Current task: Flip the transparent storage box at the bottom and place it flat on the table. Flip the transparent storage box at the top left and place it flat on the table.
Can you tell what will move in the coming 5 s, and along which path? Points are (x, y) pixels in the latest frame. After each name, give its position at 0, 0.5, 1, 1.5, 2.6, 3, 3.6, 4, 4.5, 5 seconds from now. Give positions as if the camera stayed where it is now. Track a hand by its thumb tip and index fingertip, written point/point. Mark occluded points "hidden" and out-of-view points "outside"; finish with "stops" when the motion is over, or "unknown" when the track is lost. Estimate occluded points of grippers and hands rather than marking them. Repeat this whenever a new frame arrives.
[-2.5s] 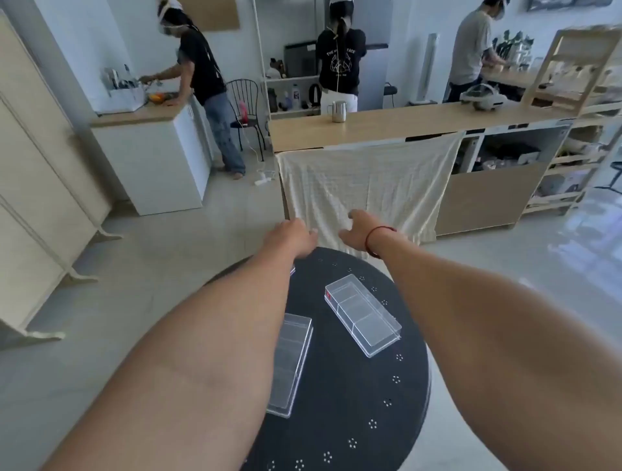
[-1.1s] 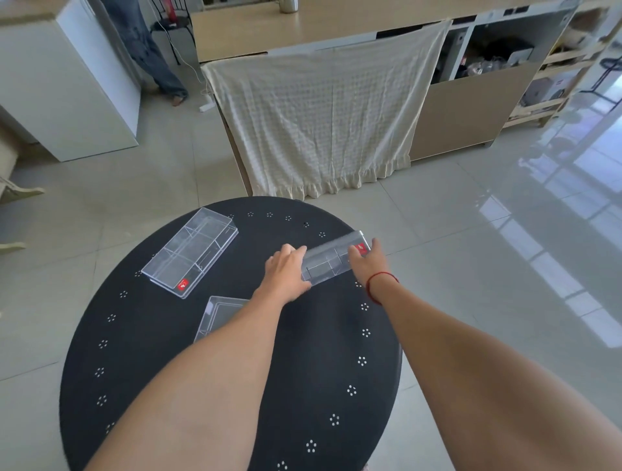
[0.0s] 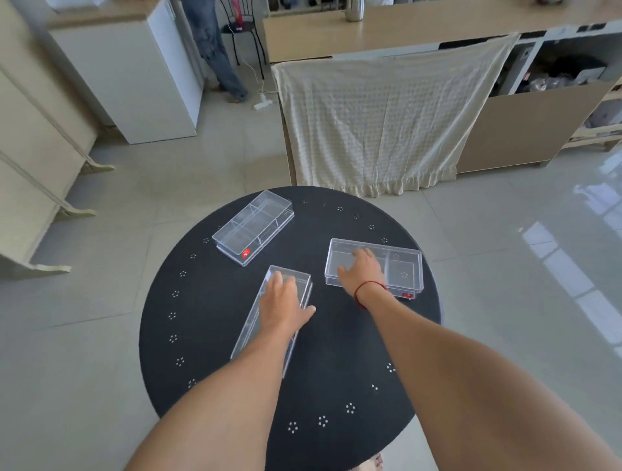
clear plastic compartment box: (271, 319) (258, 337) (269, 355) (261, 327) (258, 336) (254, 321) stops
clear plastic compartment box: (254, 227) (254, 227) (254, 227) (254, 227) (254, 227) (254, 227) (252, 225) (254, 237) (254, 227) (249, 246)
left hand: (314, 305)/(292, 280) (268, 349)/(260, 319) (246, 353)/(210, 344) (238, 351)/(217, 318) (239, 348)/(235, 321) (232, 292)/(221, 277) (232, 241)/(213, 244) (221, 238)/(215, 235) (215, 207)/(208, 208) (221, 232)/(219, 236)
right hand: (342, 267)/(353, 252) (290, 342)/(301, 320) (289, 330)/(325, 333) (291, 304)/(298, 306) (273, 353)/(283, 325) (261, 294)/(277, 279) (272, 231)/(289, 222) (270, 221)/(301, 224) (282, 199)/(300, 215) (271, 223)/(286, 230)

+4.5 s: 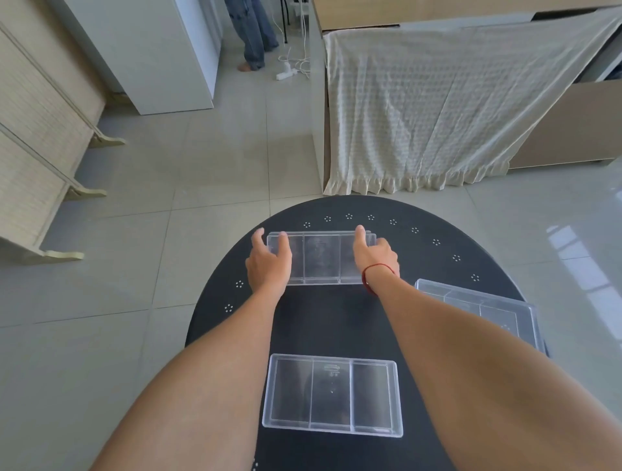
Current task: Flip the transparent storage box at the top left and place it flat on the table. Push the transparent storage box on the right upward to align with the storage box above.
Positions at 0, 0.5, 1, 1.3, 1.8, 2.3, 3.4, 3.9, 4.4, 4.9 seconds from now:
clear plastic compartment box: (483, 311) (483, 311) (483, 311) (483, 311) (483, 311) (483, 311) (483, 311) (483, 311) (466, 320) (408, 291)
clear plastic compartment box: (321, 257) (319, 286) (327, 312) (328, 306) (323, 279) (318, 249) (321, 216) stops
left hand: (279, 235)/(264, 231) (288, 271)/(283, 274) (302, 323)/(291, 319) (310, 320)/(294, 294) (305, 290)/(304, 271) (299, 255)/(300, 241) (313, 225)/(303, 213) (344, 261)/(331, 242) (438, 316)/(417, 283) (371, 290)/(358, 267)
right hand: (363, 228)/(376, 244) (351, 262)/(365, 267) (351, 322)/(372, 297) (358, 319)/(358, 288) (333, 298)/(341, 269) (325, 266)/(335, 239) (332, 222)/(337, 208) (369, 254)/(389, 227) (492, 331)/(531, 317) (438, 306)/(466, 280)

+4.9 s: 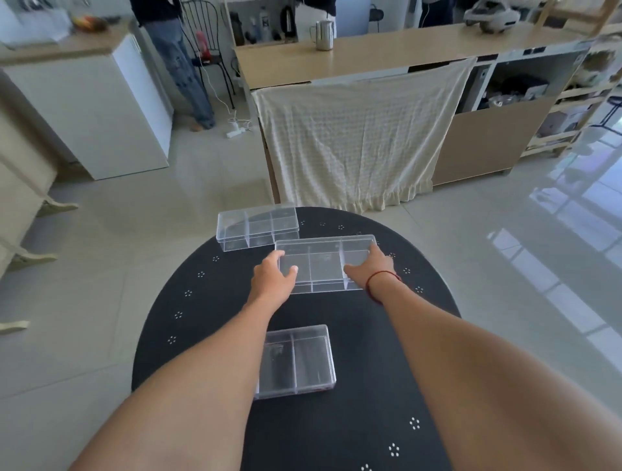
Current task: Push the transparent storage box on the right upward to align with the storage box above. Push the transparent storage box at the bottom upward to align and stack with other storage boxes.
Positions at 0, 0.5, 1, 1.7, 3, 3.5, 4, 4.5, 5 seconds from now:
clear plastic compartment box: (327, 263) (261, 287) (263, 289) (261, 262) (261, 255) stops
clear plastic compartment box: (290, 362) (290, 362) (290, 362) (290, 362) (290, 362) (290, 362) (282, 350) (272, 319) (264, 309)
left hand: (294, 264)/(283, 250) (241, 293)/(216, 278) (241, 298)/(242, 289) (243, 270)/(239, 259) (243, 258)/(235, 247) (226, 328)/(210, 311) (251, 358)/(233, 347) (253, 331)/(233, 307) (243, 321)/(242, 307)
right hand: (347, 266)/(369, 246) (281, 289)/(297, 267) (287, 300)/(280, 283) (278, 278)/(275, 251) (271, 262)/(275, 241) (292, 328)/(306, 305) (307, 341)/(329, 309) (294, 322)/(296, 294) (277, 321)/(279, 298)

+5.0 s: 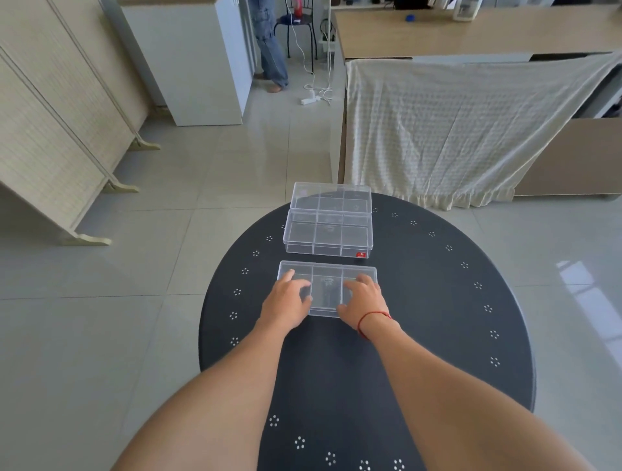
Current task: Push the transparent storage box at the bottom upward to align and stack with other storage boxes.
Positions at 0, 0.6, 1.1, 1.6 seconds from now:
clear plastic compartment box: (328, 287) (326, 274) (327, 270) (326, 267)
left hand: (308, 294)/(308, 280) (312, 284)/(306, 266) (315, 278)/(308, 262) (314, 275)/(308, 259)
right hand: (340, 303)/(344, 281) (343, 292)/(342, 272) (343, 286)/(344, 262) (344, 282)/(342, 260)

